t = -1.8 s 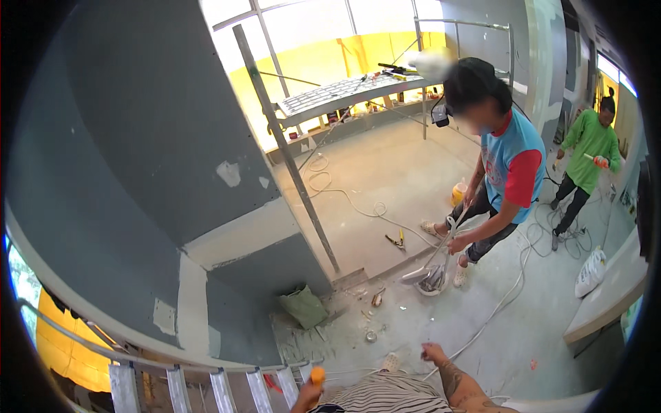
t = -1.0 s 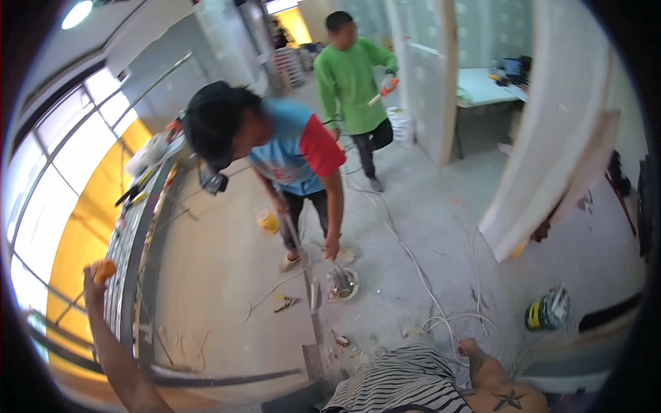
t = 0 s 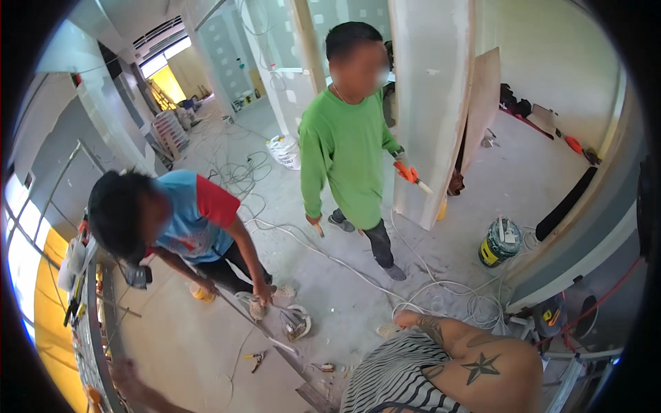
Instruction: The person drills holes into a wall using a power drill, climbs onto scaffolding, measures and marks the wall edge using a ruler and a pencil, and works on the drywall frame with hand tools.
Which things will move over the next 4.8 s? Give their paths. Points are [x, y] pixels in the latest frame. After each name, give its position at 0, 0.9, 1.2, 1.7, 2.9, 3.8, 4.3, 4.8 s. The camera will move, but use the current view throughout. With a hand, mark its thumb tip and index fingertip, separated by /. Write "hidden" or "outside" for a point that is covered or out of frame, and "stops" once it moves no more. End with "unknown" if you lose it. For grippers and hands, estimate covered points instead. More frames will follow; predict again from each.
small tin can: [369, 361] [369, 361] [369, 361] [369, 361] [369, 361] [368, 360] [372, 351] [384, 352]
yellow pencil: hidden hidden hidden [349, 379] [349, 379] [352, 370] [352, 371] [361, 403]
left hand: [119, 364]/[117, 358] [401, 325]/[393, 309] [394, 366]/[384, 372] [444, 344]/[442, 341] [409, 381]/[413, 381] [352, 375]/[349, 373] [350, 375]/[346, 375] [361, 400]/[361, 405]
right hand: [394, 325]/[395, 323] [396, 315]/[397, 321] [378, 287]/[385, 290] [353, 295]/[355, 294] [402, 325]/[407, 320] [374, 356]/[369, 361] [368, 356]/[370, 350] [385, 357]/[385, 357]

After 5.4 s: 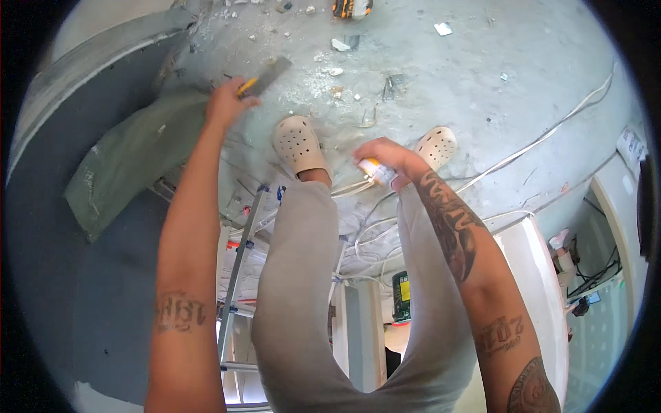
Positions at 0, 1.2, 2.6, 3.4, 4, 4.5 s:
yellow pencil: [247, 86] [271, 188] hidden hidden hidden hidden
steel ruler: [265, 77] [249, 134] hidden hidden hidden hidden
orange and black tape measure: [352, 8] [281, 198] hidden hidden hidden hidden
left hand: [259, 95]/[244, 82] [314, 212]/[263, 185] unknown
right hand: [357, 155]/[356, 153] [416, 332]/[408, 328] unknown

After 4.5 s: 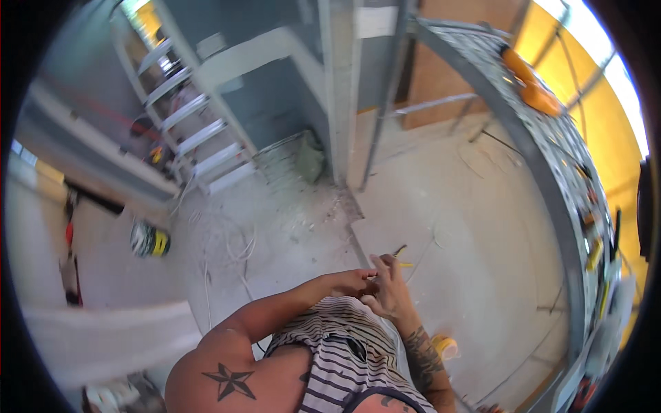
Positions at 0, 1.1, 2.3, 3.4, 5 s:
aluminium stepladder: [186, 114] [186, 114] [186, 114] [186, 114] [175, 96]
small tin can: [369, 281] [234, 333] [146, 257] hidden hidden
left hand: [378, 284]/[385, 274] [232, 334]/[228, 339] [145, 253]/[144, 259] [152, 236]/[153, 239] [121, 30]/[124, 27]
right hand: [360, 292]/[374, 255] [238, 231]/[244, 241] [190, 210]/[200, 215] [188, 284]/[193, 291] [181, 134]/[185, 142]

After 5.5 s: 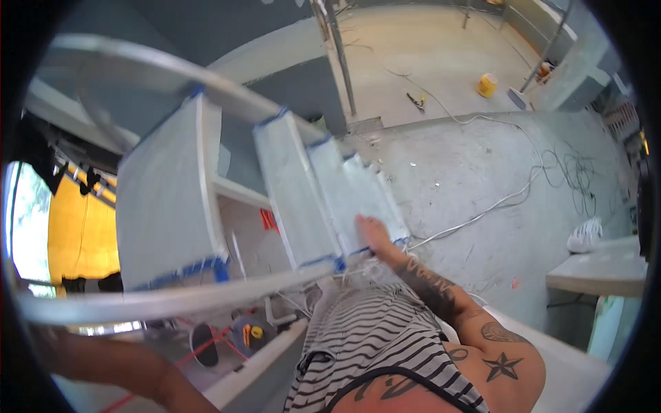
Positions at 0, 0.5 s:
aluminium stepladder: [284, 196] [320, 128]
right hand: [356, 214]/[357, 225] [438, 157]/[431, 164]

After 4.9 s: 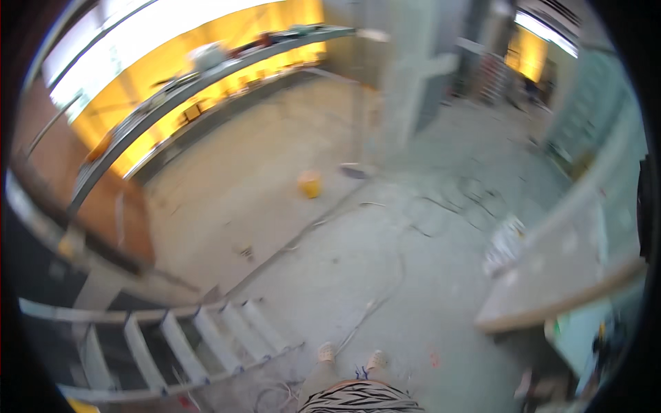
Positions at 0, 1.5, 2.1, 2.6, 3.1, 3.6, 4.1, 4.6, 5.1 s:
orange cordless drill: [99, 150] [99, 150] [98, 150] [86, 150] [147, 230] [136, 248] [128, 263] [63, 270] hidden
left hand: [282, 383]/[289, 388] [123, 377]/[118, 382] [225, 383]/[227, 393] unknown
right hand: [414, 397]/[417, 388] [136, 162]/[130, 158] [107, 148]/[94, 149] [94, 144]/[82, 146] [154, 233]/[152, 226] [249, 260]/[256, 257] [127, 265]/[134, 257] [63, 277]/[68, 272] unknown

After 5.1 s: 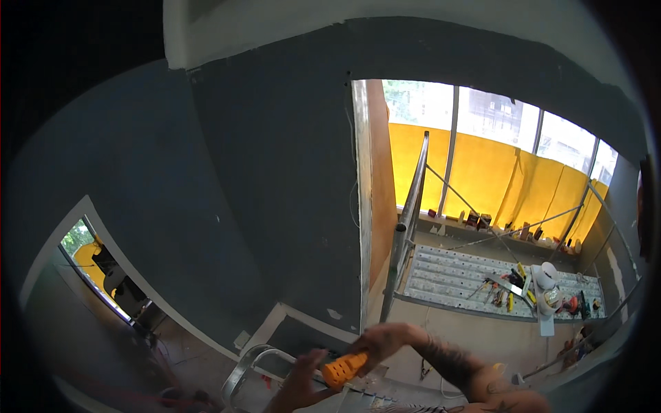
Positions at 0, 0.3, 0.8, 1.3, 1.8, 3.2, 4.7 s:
orange cordless drill: [344, 369] [319, 341] [202, 244] [224, 158] [220, 146] [189, 221] [299, 352]
thin wire: [352, 196] [352, 196] [352, 196] [352, 196] [352, 196] [351, 72] [436, 317]
left hand: [333, 378]/[319, 354] [343, 345]/[338, 328] [235, 239]/[215, 221] [268, 167]/[248, 141] [260, 156]/[252, 139] [243, 225]/[227, 197] [313, 363]/[308, 345]
right hand: [362, 372]/[348, 355] [332, 335]/[332, 315] [324, 114]/[358, 81] [333, 114]/[359, 80] [334, 114]/[361, 80] [351, 63]/[350, 64] [444, 320]/[437, 324]

